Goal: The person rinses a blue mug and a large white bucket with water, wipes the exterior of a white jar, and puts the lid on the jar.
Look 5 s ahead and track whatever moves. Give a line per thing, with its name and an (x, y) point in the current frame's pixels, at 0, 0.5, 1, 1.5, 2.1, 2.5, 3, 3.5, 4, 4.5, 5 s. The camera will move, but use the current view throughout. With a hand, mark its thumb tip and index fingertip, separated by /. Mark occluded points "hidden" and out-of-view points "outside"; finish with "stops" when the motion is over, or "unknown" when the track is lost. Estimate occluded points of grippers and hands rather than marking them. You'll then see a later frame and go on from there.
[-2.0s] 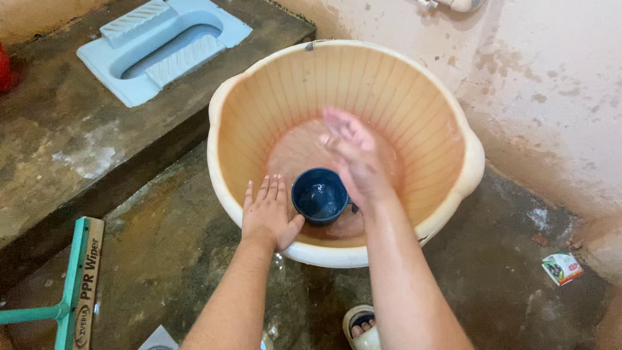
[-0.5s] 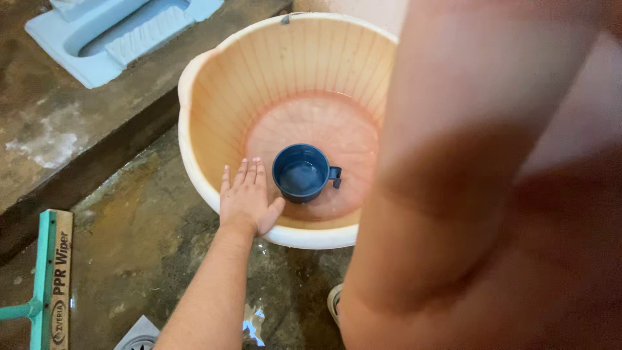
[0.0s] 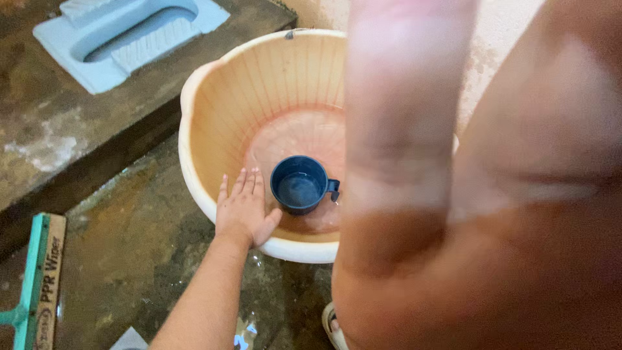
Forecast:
blue plastic mug: (299, 185) (299, 185) (304, 180) (306, 182) (311, 181) (305, 171) (201, 137) (112, 253) (124, 254) (99, 225) (113, 177)
left hand: (276, 211)/(256, 170) (276, 210)/(257, 172) (279, 210)/(262, 172) (279, 209)/(261, 172) (276, 208)/(259, 172) (271, 208)/(239, 165) (206, 186)/(148, 152) (51, 230)/(93, 246) (64, 240)/(92, 256) (19, 218)/(45, 237) (81, 210)/(85, 211)
right hand: (311, 136)/(355, 15) (279, 124)/(316, 60) (308, 204)/(315, 178) (318, 198)/(345, 174) (319, 191)/(317, 192) (318, 171)/(315, 177) (236, 127)/(236, 145) (138, 225)/(146, 241) (160, 222)/(163, 232) (161, 203)/(151, 232) (171, 193)/(176, 181)

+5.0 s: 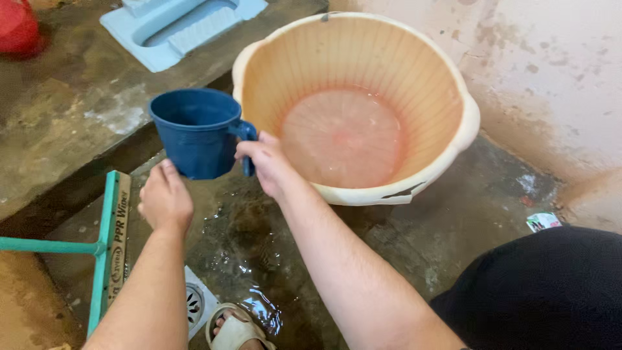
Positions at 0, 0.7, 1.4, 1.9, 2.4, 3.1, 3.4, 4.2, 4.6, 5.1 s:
blue plastic mug: (198, 133) (369, 140) (353, 157) (328, 154) (311, 108) (160, 145) (191, 183) (74, 116) (141, 147) (220, 210)
left hand: (168, 163)/(166, 166) (316, 164)/(293, 138) (324, 154)/(303, 130) (322, 156)/(303, 127) (322, 144)/(268, 117) (203, 180)/(165, 159) (221, 204)/(181, 190) (106, 119)/(106, 157) (169, 151)/(140, 180) (223, 196)/(207, 220)
right hand: (238, 151)/(240, 142) (346, 149)/(359, 145) (360, 171)/(365, 164) (344, 159)/(345, 162) (336, 114)/(327, 124) (182, 177)/(199, 159) (218, 201)/(223, 184) (68, 86)/(89, 79) (155, 124)/(175, 117) (215, 178)/(228, 173)

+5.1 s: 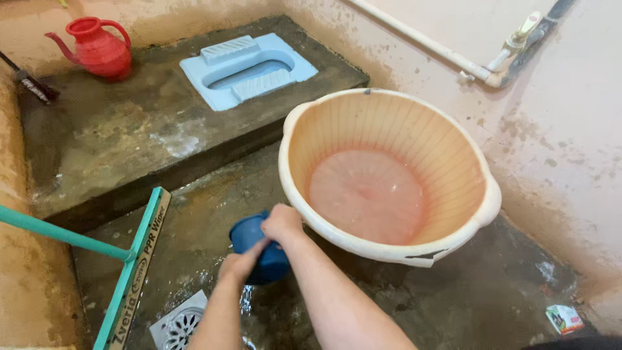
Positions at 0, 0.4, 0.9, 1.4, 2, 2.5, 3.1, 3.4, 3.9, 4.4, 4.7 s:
blue plastic mug: (259, 248) (235, 163) (265, 173) (339, 185) (385, 211) (390, 226) (352, 215) (343, 220) (351, 206) stops
left hand: (266, 235)/(242, 256) (253, 163)/(204, 175) (281, 180)/(235, 169) (338, 215)/(309, 184) (349, 233)/(338, 204) (353, 232)/(337, 203) (351, 234)/(332, 205) (352, 236)/(332, 207) (351, 235)/(333, 198) (352, 235)/(339, 199) (353, 235)/(338, 199)
right hand: (263, 218)/(273, 216) (254, 144)/(270, 149) (297, 173)/(301, 176) (364, 172)/(355, 189) (368, 223)/(373, 216) (372, 241)/(377, 237) (359, 232)/(358, 229) (355, 215)/(360, 225) (360, 216)/(369, 221) stops

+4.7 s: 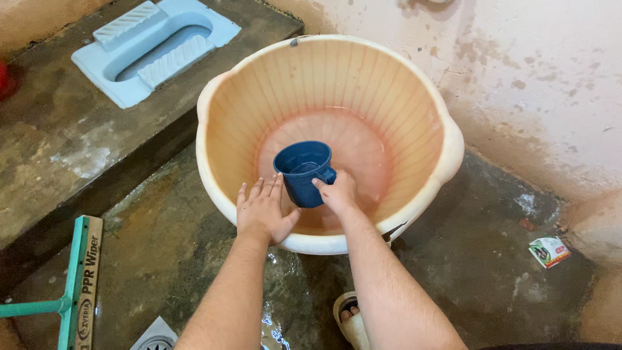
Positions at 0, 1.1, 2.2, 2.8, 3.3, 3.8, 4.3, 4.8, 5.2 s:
blue plastic mug: (303, 172) (300, 174) (155, 236) (152, 234) (144, 201) (200, 135) (318, 132) (414, 111) (494, 105)
left hand: (299, 211)/(276, 172) (297, 213)/(274, 174) (148, 225)/(97, 215) (118, 213)/(81, 216) (120, 196)/(93, 190) (205, 184)/(165, 161) (308, 192)/(287, 153) (379, 194)/(368, 154) (406, 188)/(387, 156)
right hand: (315, 181)/(324, 180) (312, 184)/(325, 181) (163, 243)/(179, 228) (177, 221)/(182, 231) (168, 207)/(164, 217) (219, 185)/(234, 176) (318, 172)/(331, 164) (400, 156)/(412, 152) (458, 149)/(471, 154)

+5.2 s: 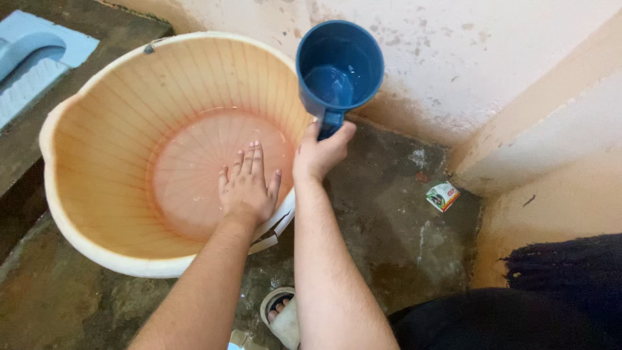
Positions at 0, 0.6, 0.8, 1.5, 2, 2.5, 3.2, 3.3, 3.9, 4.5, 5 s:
blue plastic mug: (338, 70) (352, 151) (350, 168) (344, 170) stops
large cream plastic bucket: (185, 156) (185, 156) (185, 156) (185, 156) (176, 147) (175, 147) (177, 146) (177, 147) (158, 136) (46, 148) outside
left hand: (278, 173)/(255, 143) (282, 172)/(259, 147) (282, 172)/(258, 148) (248, 184)/(225, 159) (201, 202)/(179, 184) (199, 202)/(177, 187) (196, 199)/(175, 187) (194, 200)/(174, 188) (177, 202)/(160, 190) (164, 222)/(156, 218) (179, 246)/(164, 237)
right hand: (316, 122)/(330, 125) (333, 178)/(349, 179) (332, 193)/(348, 194) (353, 130)/(373, 124) (289, 158)/(308, 151) (287, 160)/(301, 144) (287, 161)/(302, 141) (286, 160)/(302, 139) (256, 137)/(271, 114) (129, 114)/(130, 67) (46, 161)/(34, 92)

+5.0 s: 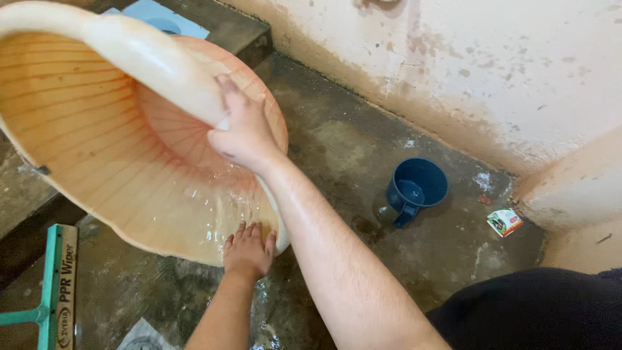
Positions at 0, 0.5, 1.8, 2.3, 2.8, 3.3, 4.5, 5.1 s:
large cream plastic bucket: (155, 136) (138, 138) (140, 158) (130, 162) (114, 169) (105, 97) (149, 98) (152, 97)
left hand: (272, 233)/(255, 222) (261, 243)/(245, 229) (99, 110)/(53, 46) (72, 99)/(61, 47) (43, 99)/(35, 82) outside (90, 178)/(69, 183) (138, 157)/(133, 146)
right hand: (217, 132)/(222, 74) (207, 129)/(212, 73) (202, 145)/(197, 92) (196, 156)/(183, 99) (181, 148)/(166, 123) (193, 115)/(160, 70) (210, 156)/(178, 133) (226, 127)/(272, 132)

